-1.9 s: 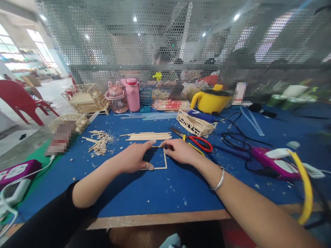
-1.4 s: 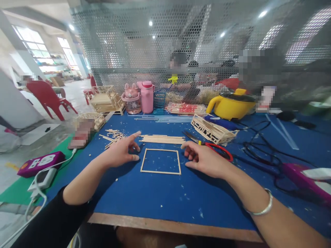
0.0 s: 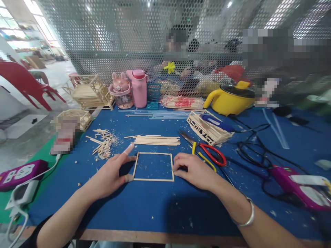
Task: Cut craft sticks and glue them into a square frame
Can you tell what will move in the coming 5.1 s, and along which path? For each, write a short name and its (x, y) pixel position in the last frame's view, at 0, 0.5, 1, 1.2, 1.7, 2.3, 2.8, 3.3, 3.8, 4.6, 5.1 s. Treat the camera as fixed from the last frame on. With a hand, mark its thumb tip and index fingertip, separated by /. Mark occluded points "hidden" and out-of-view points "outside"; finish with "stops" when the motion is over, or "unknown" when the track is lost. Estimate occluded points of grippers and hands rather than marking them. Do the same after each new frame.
left hand: (133, 175)/(132, 144) (130, 174)/(134, 145) (129, 178)/(135, 147) (122, 163)/(123, 137) (134, 150)/(136, 136) (135, 154)/(141, 137) (135, 155)/(139, 133) (127, 143)/(130, 133) (136, 159)/(138, 155) (131, 183)/(139, 155) (133, 183)/(139, 156)
right hand: (174, 171)/(175, 175) (177, 172)/(175, 171) (177, 171)/(174, 167) (183, 151)/(179, 145) (142, 154)/(143, 154) (144, 151)/(145, 153) (141, 152)/(143, 154) (178, 140)/(178, 140) (178, 156)/(176, 157) (177, 170)/(175, 161) (175, 173)/(173, 163)

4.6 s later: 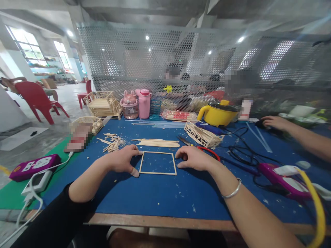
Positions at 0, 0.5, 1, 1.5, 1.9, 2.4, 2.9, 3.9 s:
left hand: (138, 176)/(144, 153) (140, 175)/(144, 154) (140, 176)/(144, 155) (133, 139)/(132, 134) (109, 148)/(108, 147) (106, 140)/(111, 135) (111, 135)/(113, 133) (113, 135)/(114, 136)
right hand: (178, 165)/(176, 159) (176, 168)/(175, 161) (176, 168)/(175, 162) (182, 149)/(180, 146) (183, 144)/(181, 143) (179, 146)/(178, 145) (177, 148)/(176, 147) (175, 151)/(173, 150)

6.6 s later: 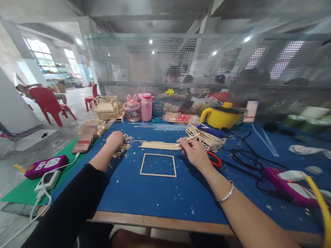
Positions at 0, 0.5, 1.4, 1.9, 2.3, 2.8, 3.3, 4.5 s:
thin wooden craft stick: (188, 139) (188, 140) (185, 148) (185, 145) (170, 132) (166, 134) (161, 138) (161, 138)
bunch of short wooden sticks: hidden hidden (120, 126) (140, 132) (138, 135) (138, 132) (157, 152) (162, 146)
right hand: (180, 138)/(178, 144) (180, 139)/(181, 147) (180, 142)/(184, 152) (180, 143)/(183, 151) (168, 136)/(170, 140) (154, 130)/(153, 129) (159, 146)/(160, 146) (164, 146)/(164, 141)

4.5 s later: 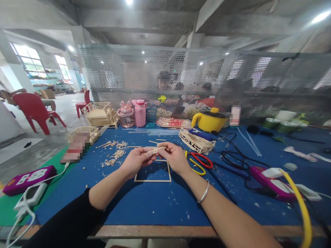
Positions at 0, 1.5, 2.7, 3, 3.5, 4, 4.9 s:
bunch of short wooden sticks: (156, 151) (153, 159) (146, 148) (149, 150) (148, 147) stops
red and yellow scissors: (195, 160) (195, 160) (195, 160) (195, 160) (195, 160) (195, 160) (187, 159)
left hand: (155, 152)/(156, 151) (160, 164)/(161, 164) (151, 152)/(152, 153) (154, 155)/(155, 155) (152, 153)/(154, 154) stops
right hand: (157, 150)/(157, 146) (154, 158)/(154, 155) (172, 147)/(171, 144) (171, 142)/(168, 141) (198, 162)/(197, 160) (209, 171)/(214, 174) (193, 160)/(192, 153)

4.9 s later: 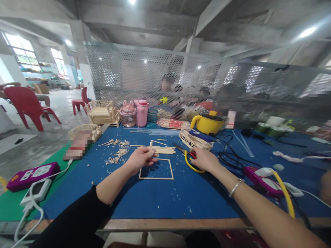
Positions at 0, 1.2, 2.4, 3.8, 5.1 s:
bunch of short wooden sticks: (151, 147) (153, 149) (157, 156) (159, 158) (157, 153)
blue-handled cutting pliers: (217, 170) (208, 150) (173, 156) (173, 157) (179, 147)
red and yellow scissors: (191, 158) (184, 152) stops
left hand: (156, 151)/(156, 152) (158, 153)/(159, 154) (163, 159)/(162, 161) (164, 162)/(163, 165) (164, 157)/(163, 160)
right hand: (193, 159)/(192, 153) (211, 146)/(196, 143) (187, 167)/(167, 149) (186, 168)/(167, 151) (180, 159)/(171, 145)

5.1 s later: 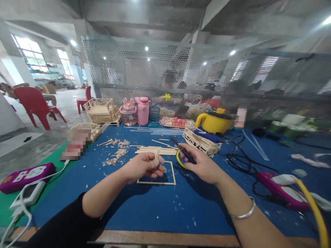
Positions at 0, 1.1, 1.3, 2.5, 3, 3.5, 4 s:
bunch of short wooden sticks: (157, 156) (165, 178) (165, 179) (162, 164) (158, 161) stops
blue-handled cutting pliers: (182, 150) (167, 153) (167, 153) (168, 152) (174, 146) (175, 159) (176, 161)
left hand: (165, 161)/(163, 164) (171, 175)/(175, 178) (170, 174)/(175, 177) (170, 172)/(169, 175) (168, 167)/(167, 169) stops
right hand: (183, 163)/(173, 146) (164, 168)/(164, 161) (164, 168)/(163, 161) (164, 163)/(159, 152) (171, 158)/(164, 144) (190, 170)/(170, 151) (190, 171)/(172, 151)

